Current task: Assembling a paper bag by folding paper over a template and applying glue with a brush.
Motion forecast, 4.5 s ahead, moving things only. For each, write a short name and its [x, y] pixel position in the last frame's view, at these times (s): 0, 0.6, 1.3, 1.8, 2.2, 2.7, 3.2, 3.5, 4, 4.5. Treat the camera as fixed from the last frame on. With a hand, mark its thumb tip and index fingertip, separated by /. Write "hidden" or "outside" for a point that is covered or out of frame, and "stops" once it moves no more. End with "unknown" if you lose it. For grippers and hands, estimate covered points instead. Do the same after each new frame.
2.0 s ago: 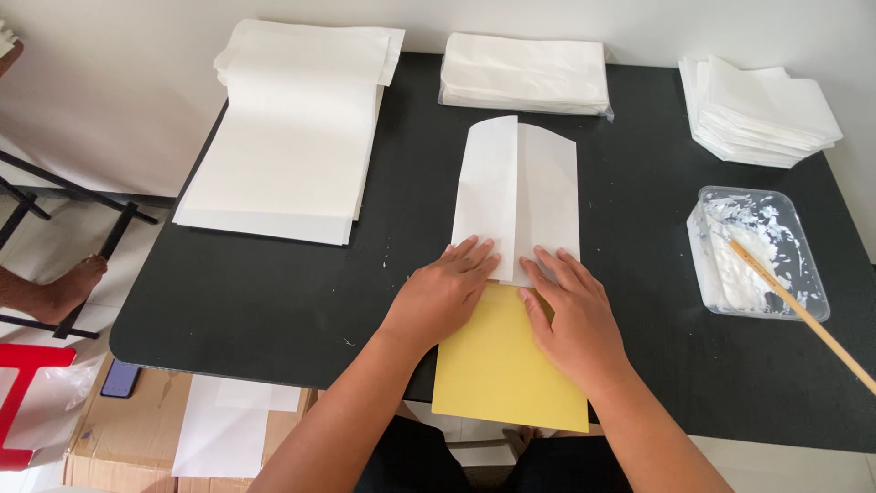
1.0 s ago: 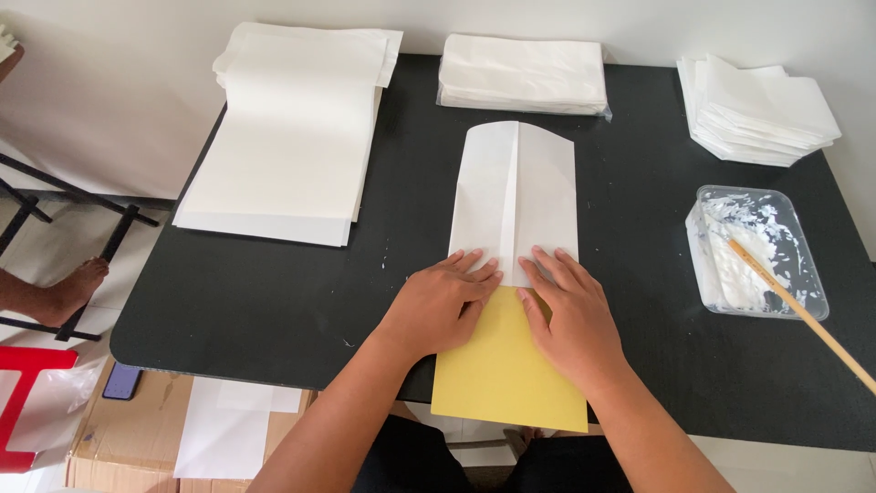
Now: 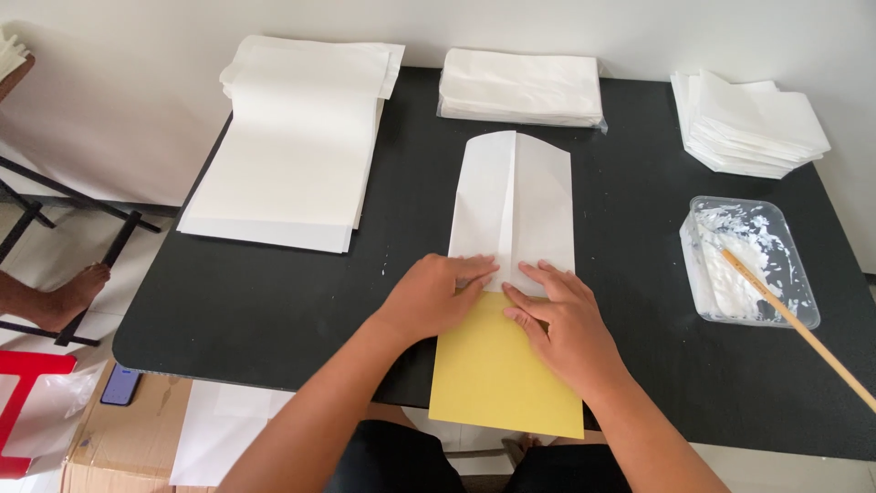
folded white paper sheet: [512, 212] [513, 214] [511, 219] [511, 218] [508, 230] [510, 226] [509, 231] [510, 231] [519, 223] [517, 227]
yellow cardboard template: [506, 360] [506, 360] [506, 360] [509, 360] [520, 374] stops
left hand: [481, 282]/[497, 264] [509, 235]/[508, 191] [525, 181]/[528, 148] [496, 182]/[502, 145] [474, 204]/[479, 163] [503, 239]/[514, 194] [518, 214]/[517, 170] [522, 182]/[521, 142] [532, 263]/[538, 216] [547, 178]/[538, 138]
right hand: [505, 311]/[501, 290] [505, 311]/[500, 288] [510, 314]/[501, 291] [513, 316]/[505, 293] [520, 325]/[508, 301] [520, 323]/[509, 300] stops

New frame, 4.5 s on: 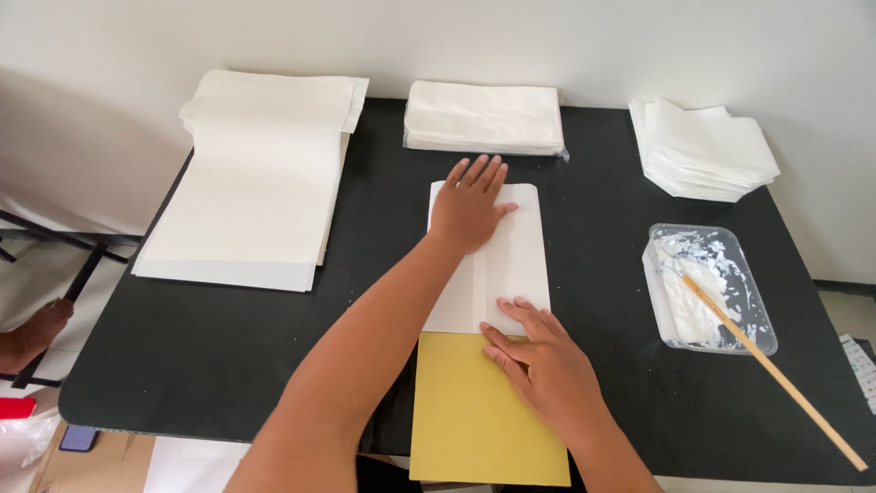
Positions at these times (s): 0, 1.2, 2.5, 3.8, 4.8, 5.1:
left hand: [513, 206]/[503, 166] [511, 353]/[501, 298] [520, 359]/[510, 312] [523, 356]/[515, 306] [470, 307]/[482, 271] [470, 302]/[478, 271]
right hand: [491, 351]/[482, 331] [504, 347]/[513, 280] [419, 267]/[421, 231] [416, 478]/[427, 487] [483, 363]/[480, 332] [481, 366]/[495, 316]

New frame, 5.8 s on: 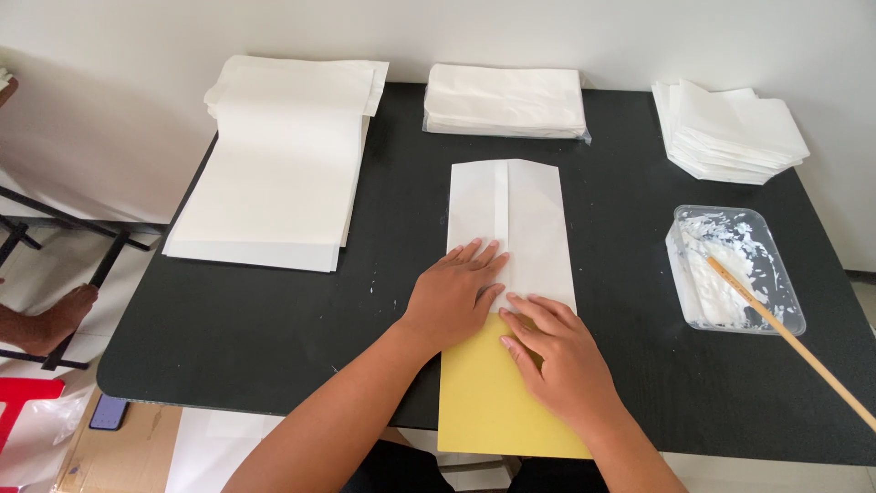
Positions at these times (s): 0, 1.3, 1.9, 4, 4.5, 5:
wooden glue brush: [780, 329] [780, 329] [780, 329] [780, 329] [780, 329] outside
folded white paper sheet: [511, 236] [512, 237] [511, 236] [547, 243] [548, 254] [547, 252]
left hand: [498, 285]/[505, 255] [562, 225]/[571, 196] [504, 228]/[503, 186] [515, 269]/[512, 230] [508, 264]/[509, 231] [506, 262]/[509, 232]

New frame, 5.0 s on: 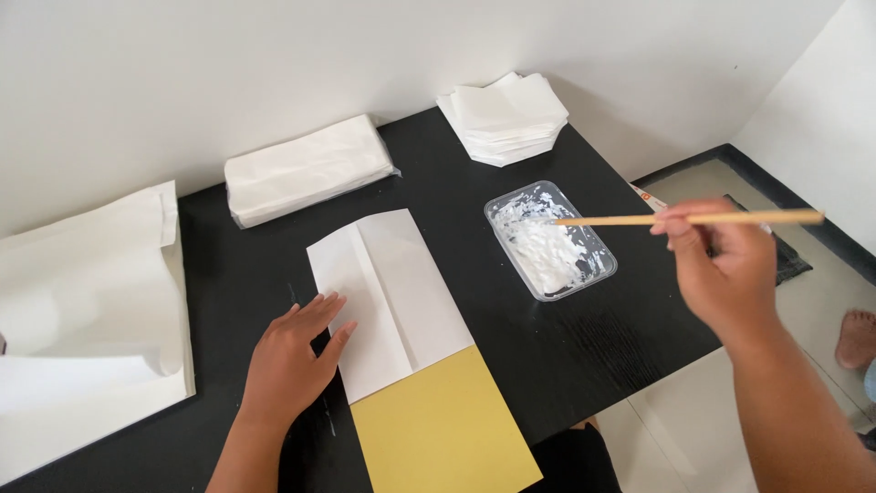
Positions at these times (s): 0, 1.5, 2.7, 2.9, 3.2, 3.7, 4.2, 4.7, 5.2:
wooden glue brush: [671, 219] [657, 178] [684, 176] [679, 178] [683, 176] [689, 183] [682, 188] [686, 178] [625, 183]
right hand: [669, 221]/[656, 224] [658, 171]/[649, 183] [675, 167]/[669, 177] [672, 168]/[665, 178] [673, 174]/[666, 181] [678, 179]/[668, 187] [684, 171]/[681, 189] [689, 157]/[688, 174] [622, 176]/[615, 181]

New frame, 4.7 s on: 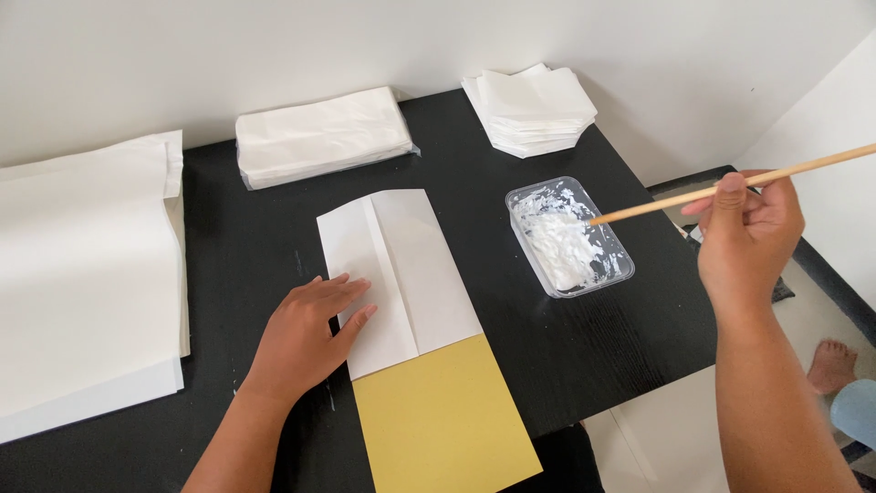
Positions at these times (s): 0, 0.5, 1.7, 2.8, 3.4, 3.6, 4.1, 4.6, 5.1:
wooden glue brush: [725, 189] [664, 187] [665, 205] [697, 179] [683, 179] [689, 180] [688, 188] [706, 180] [581, 146]
left hand: [370, 312]/[368, 283] [370, 313]/[368, 283] [370, 314]/[368, 285] [369, 314]/[368, 285] [369, 315]/[367, 286] [369, 316]/[368, 286] [369, 316]/[368, 287] [391, 340]/[392, 299] [407, 371]/[404, 333]
right hand: [734, 168]/[728, 185] [663, 179]/[654, 184] [673, 203]/[656, 221] [690, 168]/[678, 180] [687, 164]/[677, 178] [694, 164]/[684, 179] [700, 165]/[688, 185] [759, 143]/[738, 176] [630, 101]/[617, 127]

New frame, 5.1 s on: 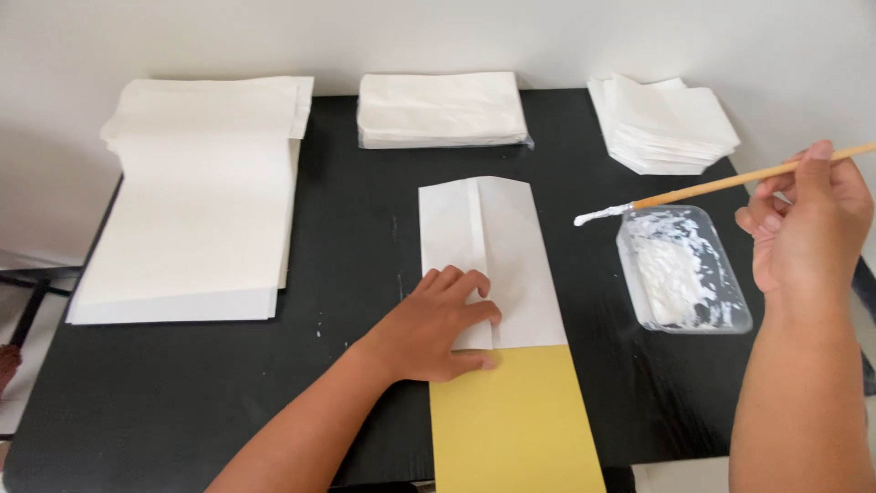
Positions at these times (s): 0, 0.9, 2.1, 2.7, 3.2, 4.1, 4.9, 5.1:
wooden glue brush: [739, 179] [672, 205] hidden [451, 171] [404, 194] [461, 168] [411, 180] [408, 183]
folded white paper sheet: [487, 262] [489, 256] [446, 267] [442, 265] [435, 263] stops
left hand: [493, 364]/[494, 325] [434, 303]/[458, 285] [369, 265]/[375, 257] [363, 266]/[369, 243] [363, 267]/[366, 241] [357, 261]/[359, 240] stops
right hand: [822, 142]/[794, 167] [737, 178]/[716, 190] unknown

